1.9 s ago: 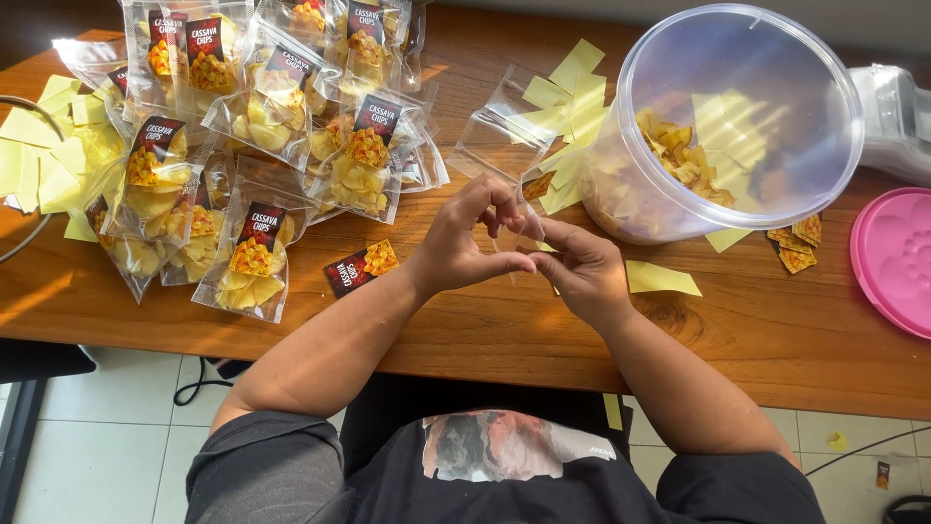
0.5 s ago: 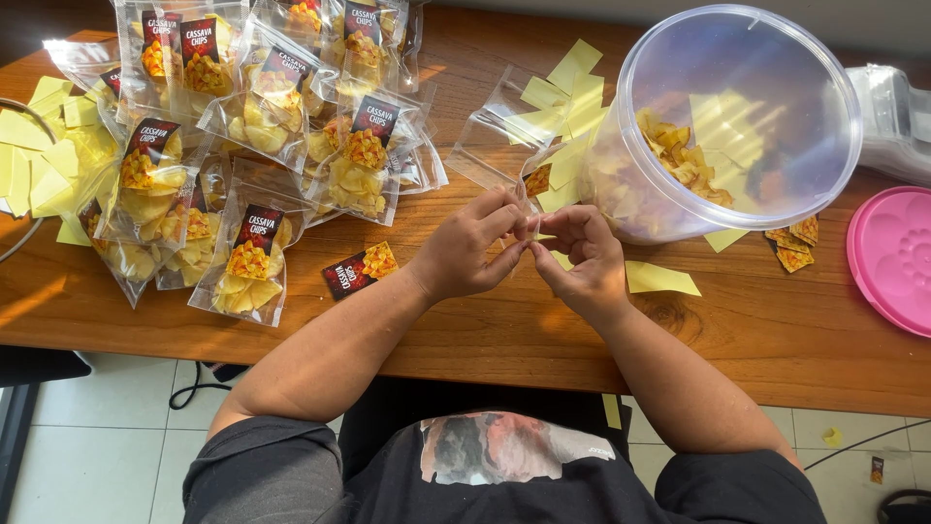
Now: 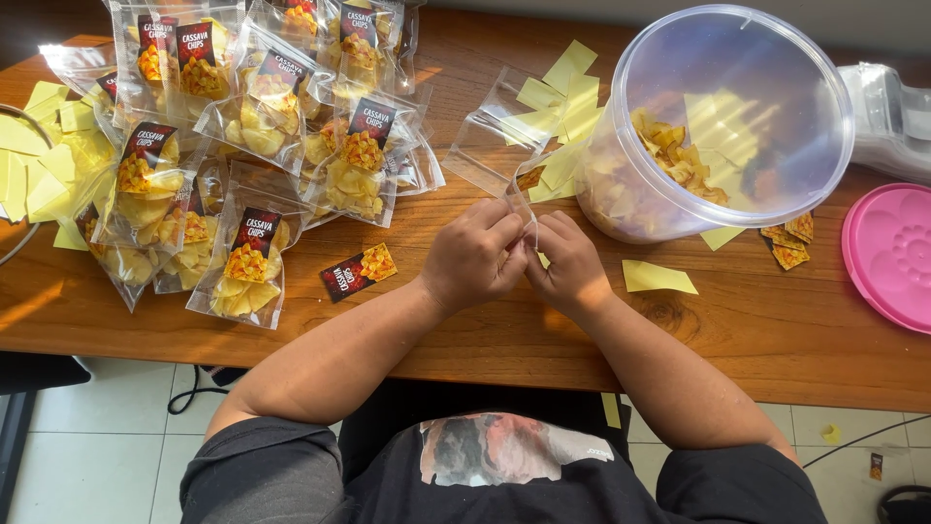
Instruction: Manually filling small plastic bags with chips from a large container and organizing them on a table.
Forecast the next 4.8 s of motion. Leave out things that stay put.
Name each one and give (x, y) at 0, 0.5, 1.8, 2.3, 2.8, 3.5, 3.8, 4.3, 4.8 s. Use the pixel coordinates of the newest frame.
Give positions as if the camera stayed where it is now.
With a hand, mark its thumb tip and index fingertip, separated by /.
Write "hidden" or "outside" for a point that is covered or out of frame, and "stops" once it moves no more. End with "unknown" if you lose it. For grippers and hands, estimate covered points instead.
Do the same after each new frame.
clear zip bag with cassava chips label: (525, 204) (514, 202) (531, 142) (554, 162) (495, 204) (508, 230) (504, 216) (509, 217) (507, 223)
left hand: (522, 241)/(510, 246) (515, 228)/(503, 241) (516, 220)/(501, 236) (542, 248)/(531, 230) (540, 224)/(555, 217) (532, 232)/(566, 234) (479, 201)/(527, 175) (490, 227)/(509, 165) (481, 224)/(496, 180)
right hand: (520, 239)/(528, 252) (528, 232)/(546, 253) (523, 258)/(516, 205) (542, 251)/(529, 206) (554, 266)/(514, 232) (541, 265)/(525, 274) (538, 262)/(510, 245) (562, 260)/(540, 237) (559, 267)/(538, 232)

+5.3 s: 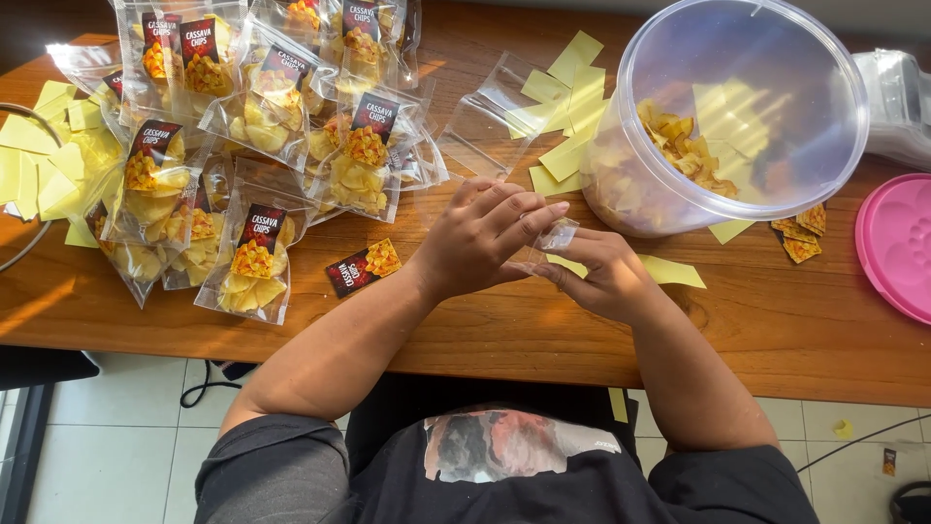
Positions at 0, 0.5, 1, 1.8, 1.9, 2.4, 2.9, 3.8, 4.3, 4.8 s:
clear zip bag with cassava chips label: (527, 240) (517, 237) (516, 232) (518, 233) (519, 233) (509, 229) (511, 230) (498, 226) (497, 212) (504, 204)
large clear plastic tub of chips: (724, 122) (724, 122) (720, 129) (741, 128) (743, 125) (744, 124) (737, 130) (708, 125) (694, 122) (708, 130)
handful of yellow cassava chips: hidden hidden hidden hidden hidden hidden hidden hidden (672, 119) (726, 113)
left hand: (553, 271)/(562, 206) (544, 283)/(534, 196) (542, 273)/(535, 187) (543, 274)/(538, 186) (541, 276)/(540, 188) (534, 288)/(526, 176) (538, 283)/(524, 177) (524, 285)/(478, 203) (523, 275)/(478, 211) (540, 263)/(490, 201)
right hand: (539, 270)/(526, 249) (706, 158)/(704, 157) (637, 197)/(615, 127) (627, 203)/(615, 163) (619, 207)/(608, 169) (614, 230)/(605, 199) (631, 250)/(628, 223) (643, 181)/(634, 157) (668, 150)/(649, 114) (692, 146)/(712, 90)

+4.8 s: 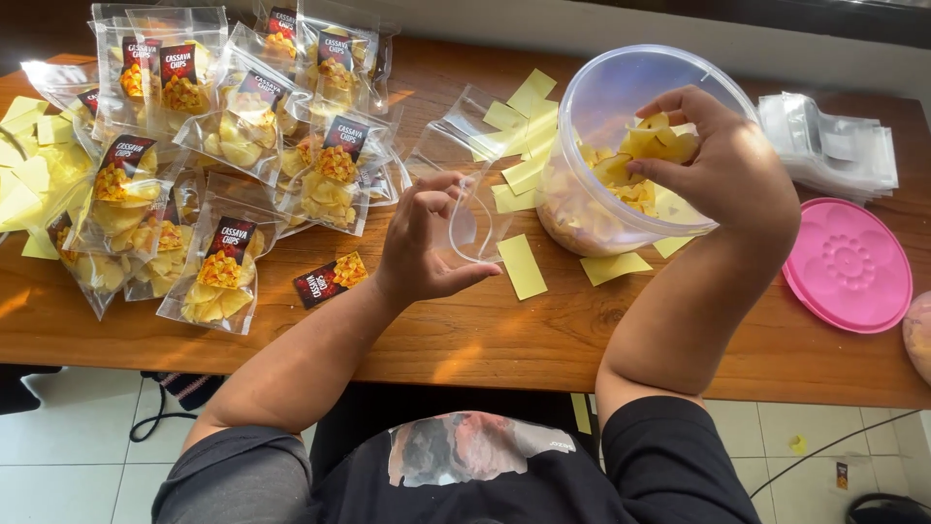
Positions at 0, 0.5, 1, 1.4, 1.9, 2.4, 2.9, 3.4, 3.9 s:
clear zip bag with cassava chips label: (465, 218) (618, 145) (602, 143) (595, 146) (594, 149) (597, 149) (599, 151) (595, 153) (607, 146)
handful of yellow cassava chips: (658, 143) (726, 118) (683, 119) (660, 124) (630, 129) (627, 136) (626, 139) (586, 172) hidden
left hand: (499, 273)/(452, 216) (652, 208)/(601, 145) (634, 211)/(585, 125) (637, 208)/(582, 122) (638, 207)/(579, 121) (643, 215)/(579, 129) (645, 215)/(583, 131) (648, 206)/(578, 150) (633, 209)/(592, 140)
right hand: (631, 170)/(645, 123) (704, 126)/(750, 77) (643, 134)/(694, 77) (637, 131)/(667, 88) (652, 132)/(653, 104) (649, 104)/(667, 126) (652, 97)/(682, 116) (671, 115)/(655, 134) (599, 211)/(586, 162)

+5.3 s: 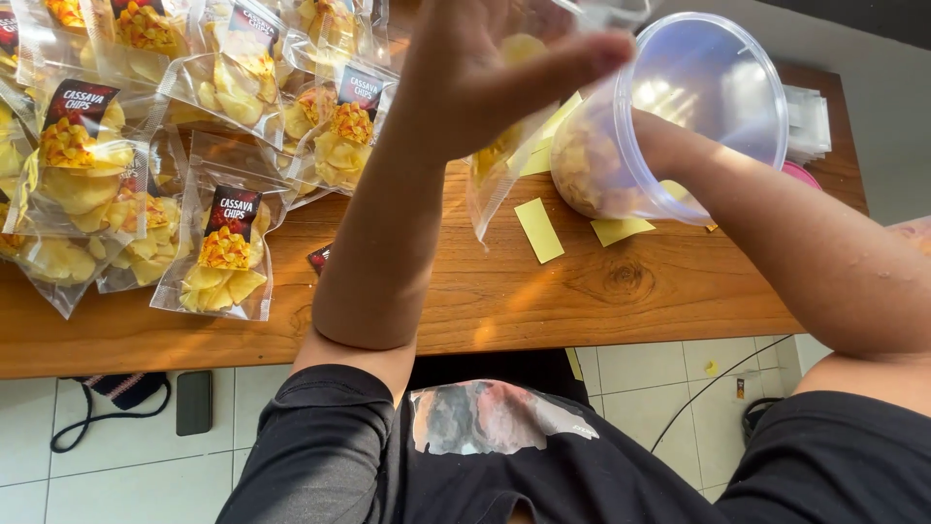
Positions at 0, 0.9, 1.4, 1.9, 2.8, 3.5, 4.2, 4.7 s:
clear zip bag with cassava chips label: (516, 124) (566, 175) (553, 154) (544, 145) (558, 155) (572, 143) (615, 136) (629, 137)
large clear plastic tub of chips: (673, 122) (652, 143) (651, 135) (650, 125) (658, 139) (647, 145) (672, 157) (672, 157)
handful of yellow cassava chips: hidden hidden hidden hidden hidden hidden (729, 102) (665, 116)
left hand: (622, 55)/outside (642, 230)/(583, 115) (620, 208)/(555, 97) (621, 209)/(550, 92) (627, 220)/(564, 102) (627, 209)/(567, 97) (627, 198)/(613, 108) (660, 195)/(630, 111)
right hand: (581, 179)/(567, 149) (576, 194)/(576, 180) (580, 179)/(575, 163) (603, 170)/(594, 155) (593, 169)/(576, 143) (618, 153)/(603, 116) (754, 112)/(765, 94) (673, 137)/(680, 115)

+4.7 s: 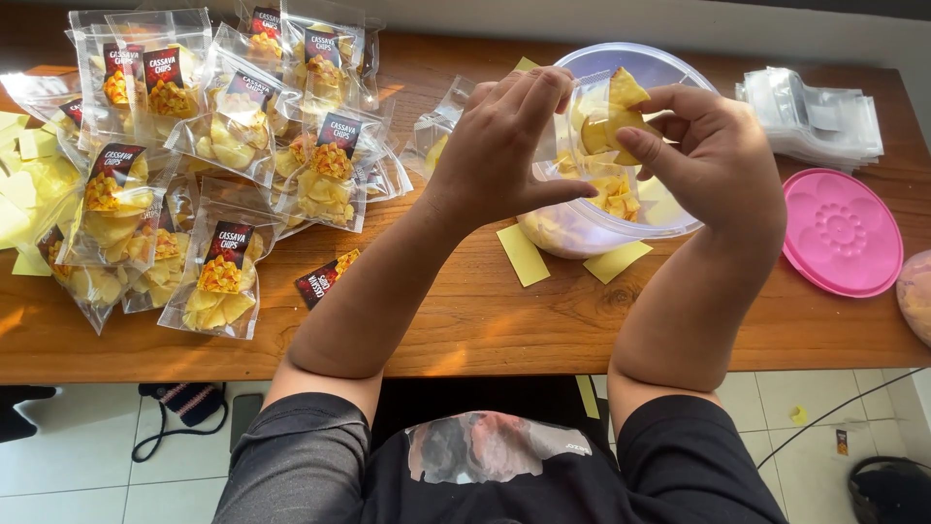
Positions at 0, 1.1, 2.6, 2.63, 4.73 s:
clear zip bag with cassava chips label: (564, 138) (564, 135) (418, 151) (416, 147) (263, 149)
large clear plastic tub of chips: (623, 148) (623, 148) (623, 148) (623, 148) (594, 159)
handful of yellow cassava chips: (614, 116) (564, 137) hidden hidden hidden
left hand: (605, 194)/(560, 112) (609, 191)/(565, 115) (323, 62)/(436, 63) (317, 62)/(426, 49) (228, 137)/outside
right hand: (623, 135)/(632, 114) (611, 134)/(596, 122) (655, 111)/(663, 87) (643, 112)/(650, 91) (537, 228)/(557, 209)

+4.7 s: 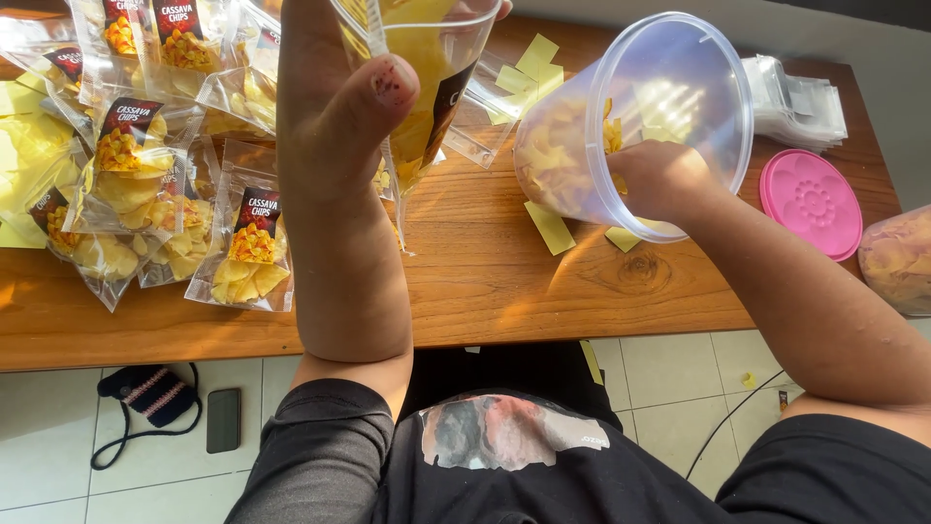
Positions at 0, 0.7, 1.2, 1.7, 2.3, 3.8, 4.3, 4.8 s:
clear zip bag with cassava chips label: (425, 87) (527, 52) (587, 80) (603, 87) (610, 86) (579, 112) (584, 160) (594, 163)
large clear plastic tub of chips: (637, 131) (620, 99) (630, 98) stops
handful of yellow cassava chips: hidden (609, 91) (683, 21) (674, 52) (651, 75) (725, 46) (660, 96) (654, 140)
left hand: (402, 70)/outside (604, 98)/outside (622, 138)/(617, 34) (639, 134)/(630, 33) (645, 142)/(639, 41) (605, 49)/(647, 34) (634, 133)/(662, 112) (640, 174)/(665, 127)
right hand: (579, 199)/(588, 183) (590, 113)/(603, 91) (658, 47)/(678, 22) (655, 72)/(678, 34) (656, 79)/(647, 59) (762, 48)/(778, 52) (681, 114)/(701, 101) (685, 129)/(676, 153)

